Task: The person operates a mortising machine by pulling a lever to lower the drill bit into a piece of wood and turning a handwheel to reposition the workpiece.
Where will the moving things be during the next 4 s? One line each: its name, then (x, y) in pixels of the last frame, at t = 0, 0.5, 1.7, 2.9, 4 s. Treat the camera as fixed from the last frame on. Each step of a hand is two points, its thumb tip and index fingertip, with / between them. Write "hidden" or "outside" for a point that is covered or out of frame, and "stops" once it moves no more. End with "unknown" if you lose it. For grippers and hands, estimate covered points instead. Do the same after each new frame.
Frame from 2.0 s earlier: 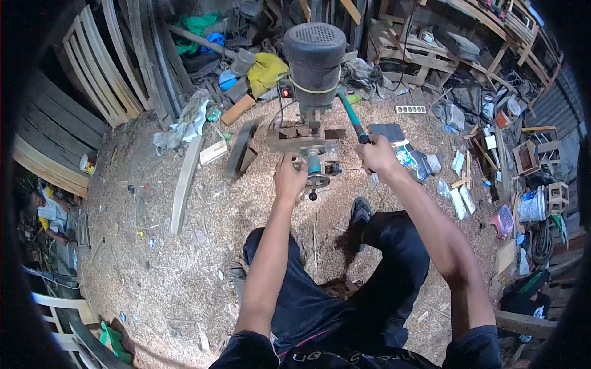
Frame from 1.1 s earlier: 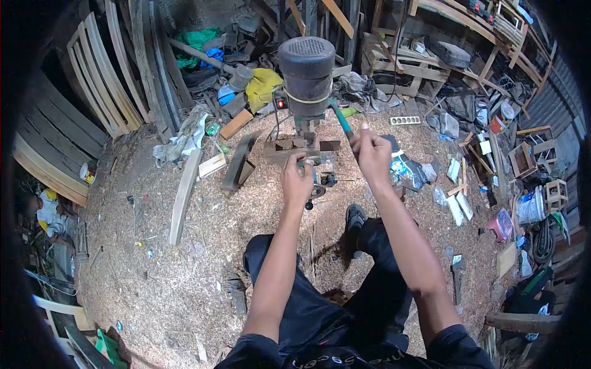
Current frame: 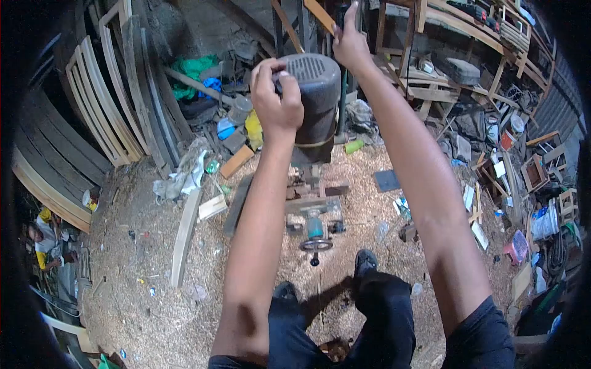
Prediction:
teal feed lever with black grip: (344, 74) (339, 53) (342, 100) (342, 100) (344, 61)
left hand: (282, 73)/(281, 63) (282, 69)/(281, 61) (300, 246)/(296, 252) (297, 250)/(296, 255) (282, 66)/(276, 52)
right hand: (333, 25)/(355, 5) (335, 33)/(340, 13) (324, 263)/(330, 233) (318, 262)/(325, 259) (324, 3)/(340, 15)

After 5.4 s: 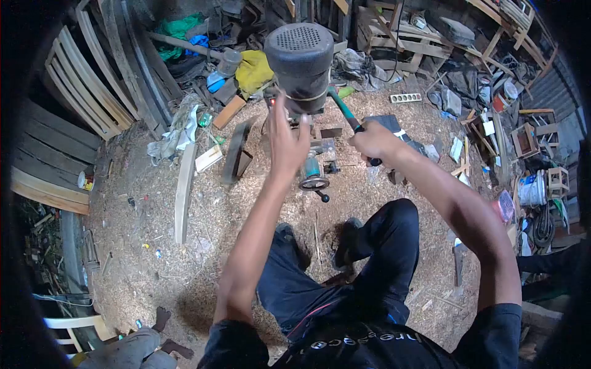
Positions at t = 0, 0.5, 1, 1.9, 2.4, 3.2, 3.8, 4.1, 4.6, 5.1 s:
teal feed lever with black grip: (353, 122) (350, 143) (349, 145) (340, 57) (342, 27) (340, 33) stops
round metal handwheel: (314, 184) (307, 177) (309, 175) (313, 186) (313, 186) (313, 186) (315, 185) (317, 183) (317, 183) (320, 194)
grey mortiser motor head: (300, 67) (310, 72) (308, 79) (302, 60) (305, 53) (298, 53) stops
left hand: (303, 116)/(283, 93) (330, 172)/(327, 165) (321, 161)/(329, 161) (267, 158)/(279, 155) (270, 168)/(283, 163) (293, 173)/(299, 172) (309, 192)/(297, 179) (309, 196)/(298, 179) (312, 197)/(300, 181) (304, 54)/(276, 32)
right hand: (357, 138)/(359, 146) (350, 167)/(354, 159) (349, 172)/(352, 161) (373, 12)/(354, 21) outside/(343, 1) (341, 105)/(350, 86) (319, 200)/(327, 173) (324, 195)/(327, 177) (326, 194)/(326, 178) (364, 10)/(387, 6)

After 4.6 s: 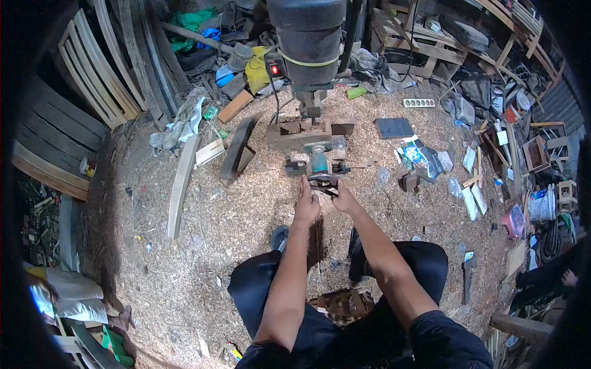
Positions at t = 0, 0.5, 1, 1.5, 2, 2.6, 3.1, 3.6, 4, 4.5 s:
teal feed lever with black grip: (352, 26) (352, 26) (356, 21) (358, 89) (362, 130) (364, 149) (362, 155) (359, 158) (355, 157) (352, 159)
grey mortiser motor head: (308, 39) (308, 39) (313, 40) (314, 47) (314, 54) (314, 71) (315, 82) (316, 79) (315, 68) (313, 69)
left hand: (315, 196)/(303, 177) outside (334, 0)/outside (330, 18)/(324, 3) (317, 167)/(309, 159) (313, 184)/(310, 175) stops
right hand: (331, 195)/(332, 177) outside outside (368, 96)/(371, 85) (359, 144)/(367, 151) (358, 172)/(369, 187) (356, 180)/(363, 192) (352, 184)/(358, 193) (348, 182)/(353, 191) (347, 182)/(351, 188)

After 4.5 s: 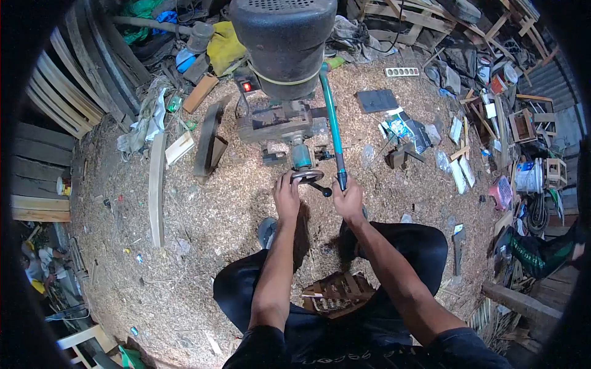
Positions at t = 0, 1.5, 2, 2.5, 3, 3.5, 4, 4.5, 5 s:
teal feed lever with black grip: (337, 148) outside (334, 14) (334, 14) (334, 14) (334, 14) (334, 14) (334, 14) outside
grey mortiser motor head: (284, 44) (284, 12) (278, 16) (278, 16) (278, 16) (278, 16) (278, 16) (278, 16) (295, 6)
left hand: (294, 181)/(290, 172) outside (285, 171)/(273, 169) (308, 174)/(294, 168) (314, 174)/(299, 169) (313, 173)/(298, 168) (293, 163)/(286, 158) outside outside
right hand: (335, 180)/(339, 184) outside (325, 160)/(344, 145) (322, 183)/(327, 185) (331, 183)/(340, 185) (331, 185)/(339, 188) (331, 183)/(344, 179) outside unknown

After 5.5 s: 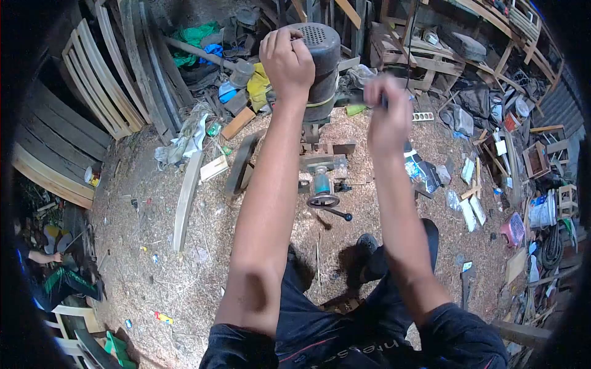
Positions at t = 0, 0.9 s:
teal feed lever with black grip: (369, 100) (354, 163)
left hand: (295, 40)/(297, 36) (321, 194)/(314, 183)
right hand: (392, 79)/(375, 100) (353, 197)/(360, 194)

